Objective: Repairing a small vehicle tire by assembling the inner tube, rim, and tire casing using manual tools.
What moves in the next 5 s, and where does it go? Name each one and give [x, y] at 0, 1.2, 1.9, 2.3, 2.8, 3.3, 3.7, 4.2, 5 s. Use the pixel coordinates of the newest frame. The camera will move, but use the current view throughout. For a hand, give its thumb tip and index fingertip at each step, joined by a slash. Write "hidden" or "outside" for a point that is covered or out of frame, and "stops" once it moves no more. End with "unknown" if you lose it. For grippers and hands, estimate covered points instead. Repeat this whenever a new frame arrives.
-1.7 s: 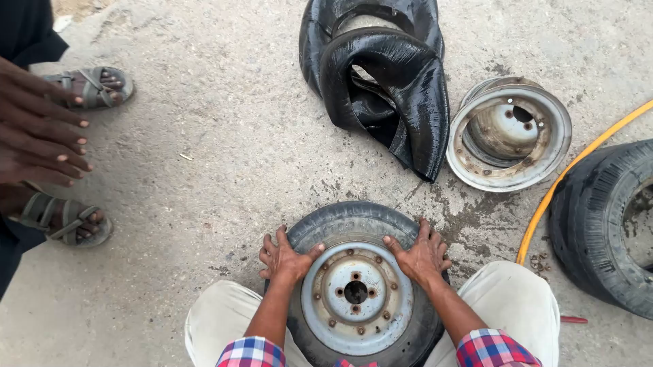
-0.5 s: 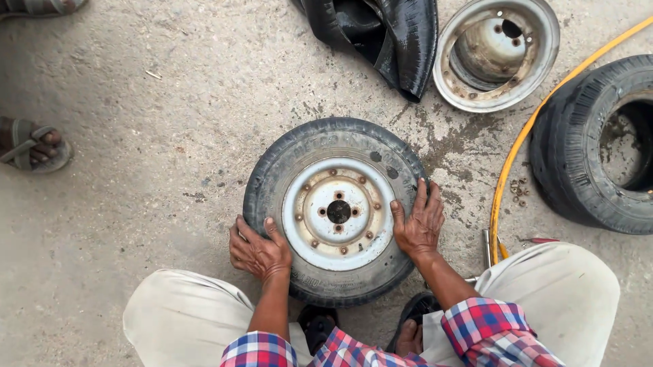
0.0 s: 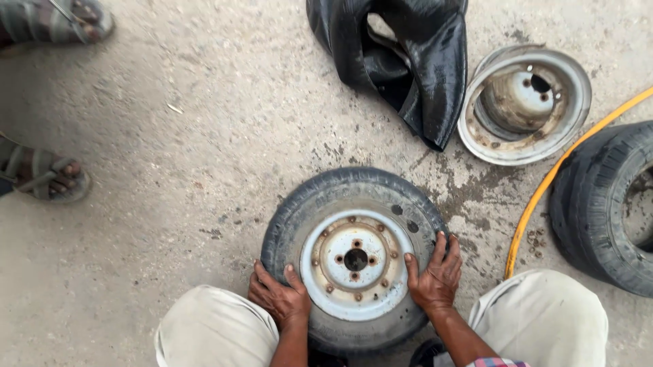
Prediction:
small tire mounted on a white rim: [355, 259] [372, 285] [450, 316] [433, 298] [367, 258] [352, 234] [349, 236] [360, 235] [357, 237]
left hand: [290, 268]/[258, 264] [330, 335]/[284, 291] [321, 320]/[302, 312] [350, 308]/[356, 307] [310, 263]/[274, 245] [342, 274]/[314, 244] [337, 273]/[308, 243] [324, 163]/[295, 148] [323, 171]/[300, 155]
right hand: [410, 258]/[445, 236] [427, 274]/[439, 254] [590, 302]/[550, 274] [568, 300]/[524, 288] [403, 288]/[423, 255] [351, 293]/[357, 259] [346, 293]/[353, 266] [390, 154]/[406, 135] [384, 157]/[397, 145]

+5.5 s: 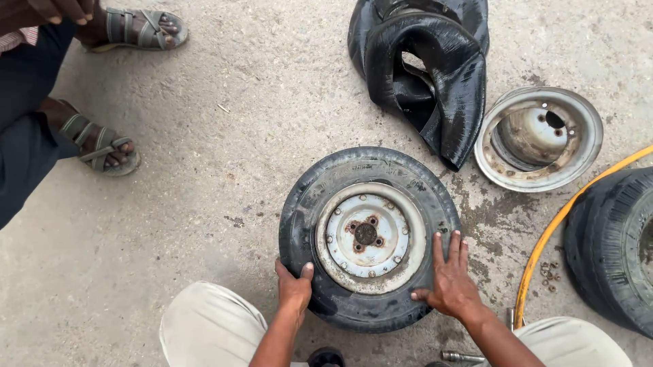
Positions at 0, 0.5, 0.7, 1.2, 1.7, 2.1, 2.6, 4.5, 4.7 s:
small tire mounted on a white rim: [368, 238] [369, 248] [365, 243] [360, 224] [364, 197] [312, 202] [327, 214] [329, 230] [329, 230]
left hand: [311, 267]/[276, 261] [309, 273]/[274, 262] [309, 268]/[275, 257] [417, 329]/[395, 265] [451, 301]/[425, 208] [235, 239]/[262, 217] [326, 284]/[281, 250] unknown
right hand: [412, 298]/[441, 234] [406, 299]/[439, 243] [410, 305]/[439, 240] [462, 277]/[439, 277] [508, 253]/[466, 240] [432, 241]/[455, 220] [392, 295]/[432, 248] outside outside

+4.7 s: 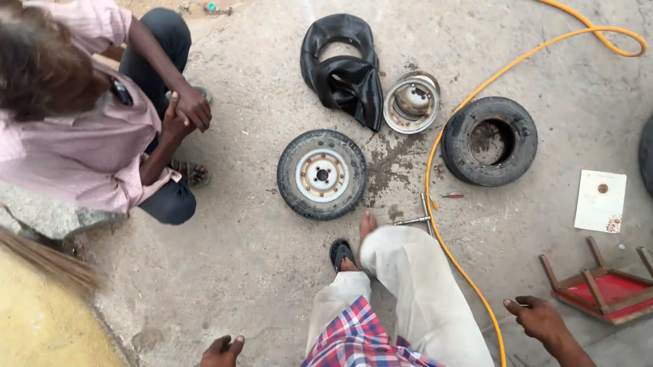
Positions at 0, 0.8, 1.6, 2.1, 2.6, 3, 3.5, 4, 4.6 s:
left hand: [241, 339]/[227, 340] [226, 182]/[217, 183] [184, 226]/[178, 237] [185, 217]/[180, 226] [179, 166]/[175, 176] [179, 191]/[172, 199] [165, 166]/[158, 175] [162, 175]/[156, 184] [163, 203]/[159, 217]
right hand: [504, 302]/[515, 303] [469, 152]/[480, 153] [418, 138]/[435, 143] [383, 79]/[398, 81] [414, 132]/[430, 140] [391, 63]/[403, 64] [408, 145]/[419, 153] [379, 72]/[392, 75] [388, 130]/[401, 135]

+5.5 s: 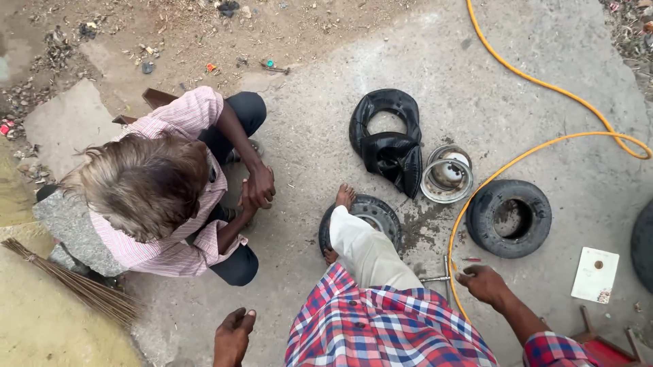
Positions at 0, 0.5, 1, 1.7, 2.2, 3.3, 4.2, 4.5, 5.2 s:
left hand: [252, 312]/[244, 312] [226, 323]/[219, 323] [250, 308]/[243, 306] [284, 320]/[271, 316] [270, 298]/[259, 295] [302, 286]/[287, 287] [302, 294]/[289, 294] [307, 273]/[295, 275] [309, 250]/[297, 252]
right hand: [458, 279]/[469, 277] [428, 248]/[438, 242] [481, 310]/[491, 309] [508, 269]/[515, 266] [501, 286]/[506, 283] [514, 278]/[517, 276] [519, 257]/[524, 254] [525, 263]/[530, 260] [517, 293]/[520, 295]

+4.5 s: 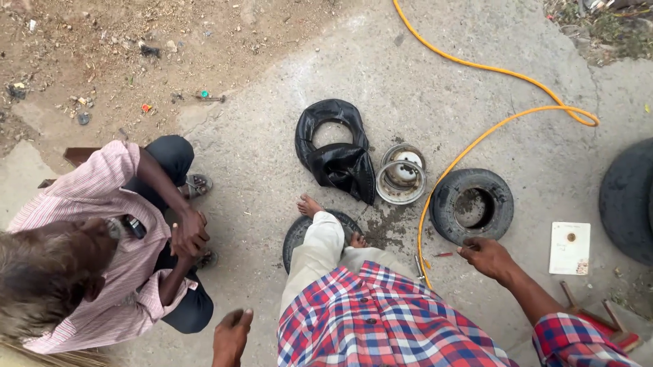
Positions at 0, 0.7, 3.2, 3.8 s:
left hand: [250, 307]/[243, 311] [241, 286]/[234, 289] outside outside
right hand: [458, 247]/[467, 241] [460, 277]/[468, 277] outside outside

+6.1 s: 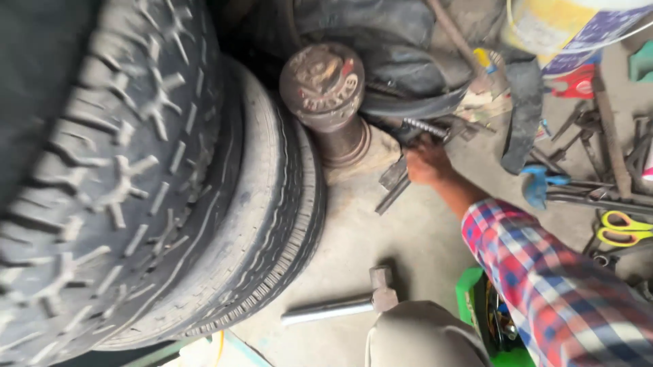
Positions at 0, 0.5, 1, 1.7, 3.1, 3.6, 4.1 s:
hammer with a steel handle: [349, 305] [349, 305] [349, 305] [332, 337] outside outside hidden
short metal chisel: [396, 171] [391, 161] [321, 288] outside outside outside outside
right hand: [408, 163]/[402, 154] [409, 166]/[406, 149] [335, 292]/[336, 266] [316, 364]/[308, 327] unknown

